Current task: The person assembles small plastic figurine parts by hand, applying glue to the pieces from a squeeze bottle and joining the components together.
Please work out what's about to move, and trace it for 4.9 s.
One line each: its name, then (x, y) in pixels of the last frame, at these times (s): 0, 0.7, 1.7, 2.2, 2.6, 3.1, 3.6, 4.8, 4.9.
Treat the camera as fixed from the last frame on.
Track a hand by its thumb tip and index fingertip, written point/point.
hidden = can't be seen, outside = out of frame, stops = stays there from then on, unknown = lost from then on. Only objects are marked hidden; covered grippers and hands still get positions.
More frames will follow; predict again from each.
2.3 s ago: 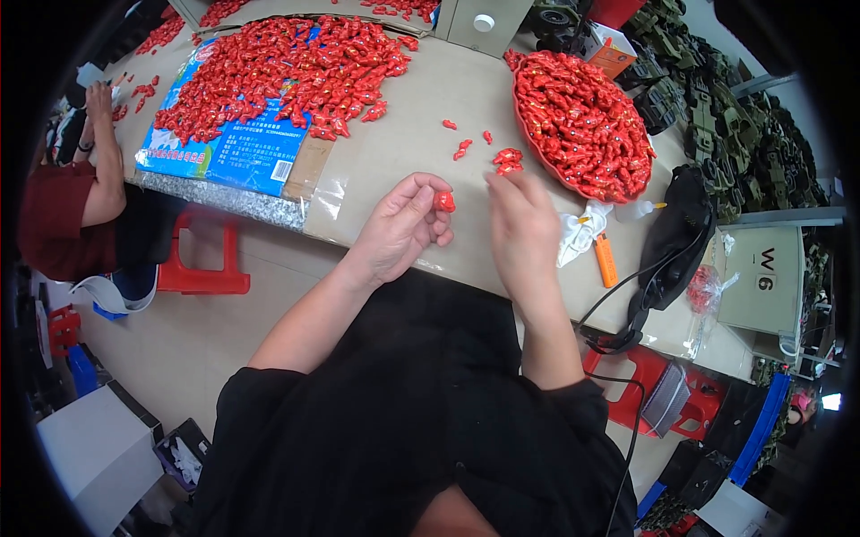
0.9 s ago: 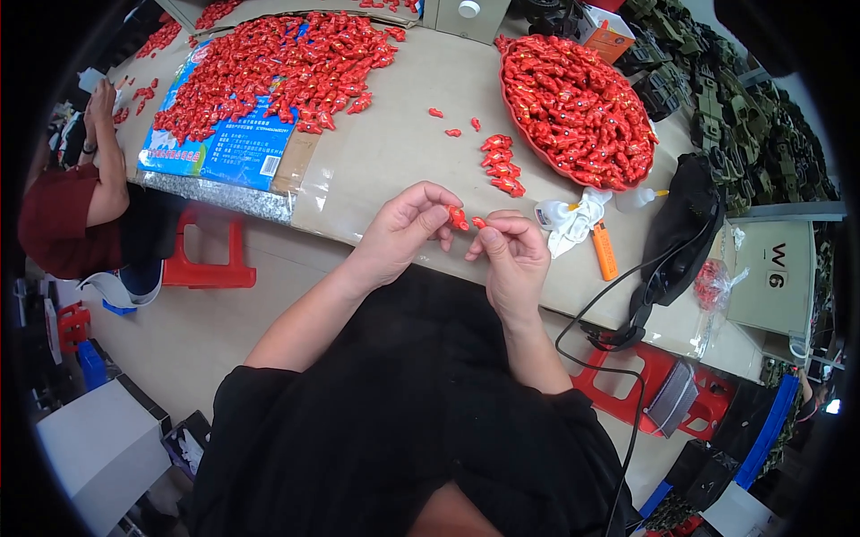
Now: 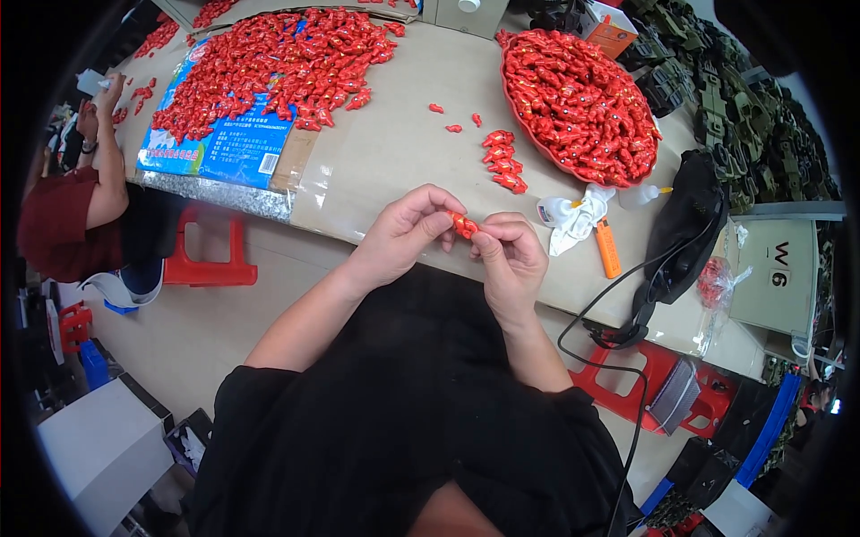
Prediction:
left hand: (451, 217)/(462, 217) (450, 215)/(461, 212) (451, 213)/(465, 211) (452, 214)/(466, 212) (451, 219)/(464, 214) (451, 218)/(470, 209) (456, 228)/(471, 214) (459, 235)/(474, 212) (458, 235)/(474, 212)

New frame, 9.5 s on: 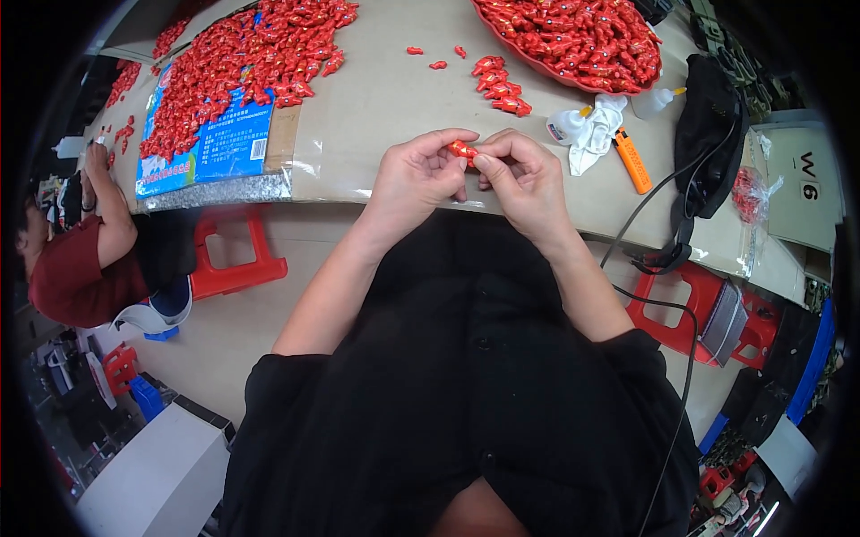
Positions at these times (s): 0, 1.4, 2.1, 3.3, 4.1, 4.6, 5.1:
red plastic figurine: (462, 150) (463, 152) (463, 150) (478, 142) (476, 146) (474, 148) (469, 146)
left hand: (463, 164)/(478, 141) (465, 165)/(480, 143) (462, 165)/(481, 143) (464, 129)/(481, 147) (461, 132)/(479, 142) (461, 138)/(477, 137) (459, 147)/(471, 134)

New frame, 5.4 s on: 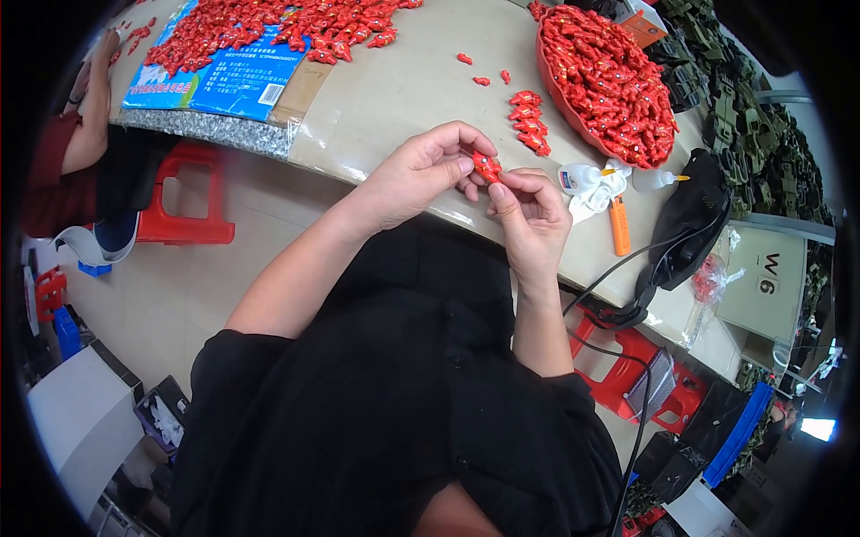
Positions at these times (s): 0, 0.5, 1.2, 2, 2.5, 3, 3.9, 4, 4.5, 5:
red plastic figurine: (485, 168) (492, 172) (499, 172) (506, 177) (519, 161) (549, 146) stops
red plastic figurine: (341, 50) (341, 50) (341, 50) (341, 50) (341, 50) (341, 50) (361, 69) (401, 88) (466, 127) (487, 164)
white glue bottle with yellow nozzle: (578, 179) (578, 179) (578, 179) (578, 179) (578, 179) (578, 179) (576, 180) (580, 186) (580, 168) (535, 149)
left hand: (479, 165)/(494, 160) (475, 162)/(493, 157) (480, 154)/(497, 162) (491, 165)/(499, 170) (494, 166)/(497, 166) (530, 157)/(515, 144) (360, 80)/(347, 70) (393, 99)/(382, 91) (480, 145)/(468, 123) (502, 192)/(496, 153)

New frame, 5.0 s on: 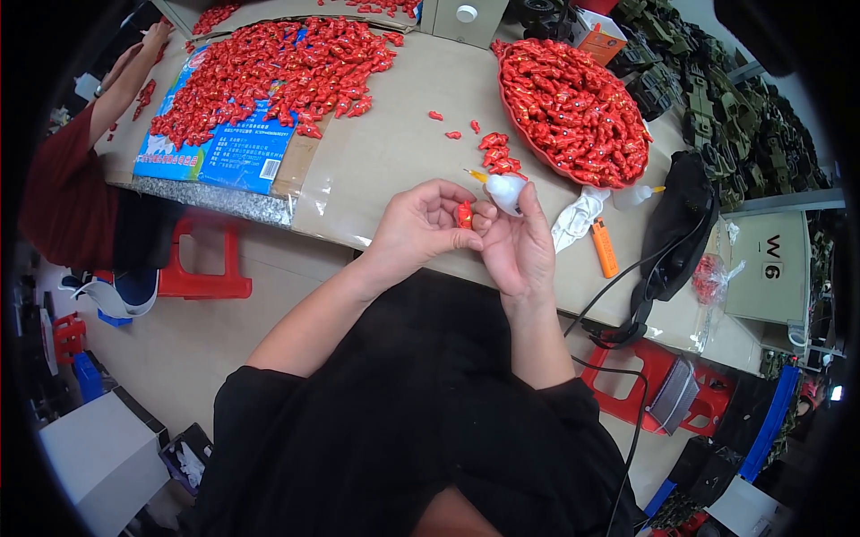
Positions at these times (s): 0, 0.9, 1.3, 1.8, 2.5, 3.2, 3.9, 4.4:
red plastic figurine: (464, 215) (442, 196) (444, 198) (441, 202) (442, 202) (436, 201) (443, 201) (445, 207)
white glue bottle with yellow nozzle: (508, 192) (547, 201) (536, 214) (525, 224) (523, 223) (528, 221) (532, 219) (535, 208)
left hand: (481, 238)/(472, 202) (463, 214)/(466, 186) (463, 217)/(450, 195) (466, 219)/(445, 200) (466, 219)/(444, 200) (466, 218)/(444, 197) (460, 217)/(445, 195) (446, 218)/(456, 202)
right hand: (536, 186)/(509, 181) (564, 202)/(553, 191) (546, 215)/(537, 202) (518, 226)/(529, 211) (514, 226)/(525, 211) unknown

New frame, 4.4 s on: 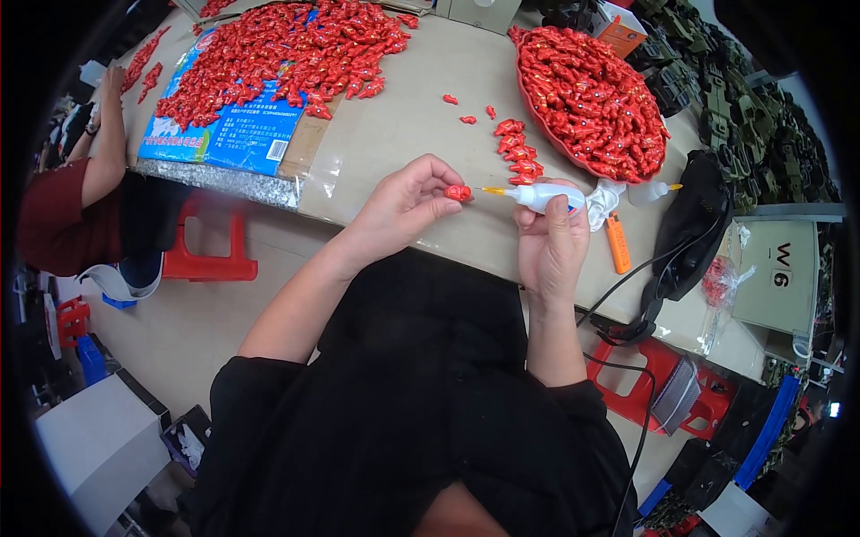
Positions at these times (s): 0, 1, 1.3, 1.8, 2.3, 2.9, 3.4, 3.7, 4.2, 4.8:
white glue bottle with yellow nozzle: (551, 199) (543, 208) (544, 209) (543, 210) (541, 215) (533, 224) (538, 225) (542, 226) (535, 226) (575, 217)
left hand: (458, 204)/(469, 189) (454, 210)/(470, 199) (454, 210)/(470, 199) (453, 208)/(467, 197) (450, 213)/(454, 196) (454, 212)/(451, 196) (450, 213)/(450, 196) (462, 212)/(451, 196) (461, 212)/(448, 195) (454, 205)/(455, 188)
right hand: (568, 200)/(554, 185) (540, 208)/(545, 194) (542, 208)/(545, 194) (541, 210)/(544, 197) (533, 215)/(542, 202) (515, 226)/(536, 211) unknown

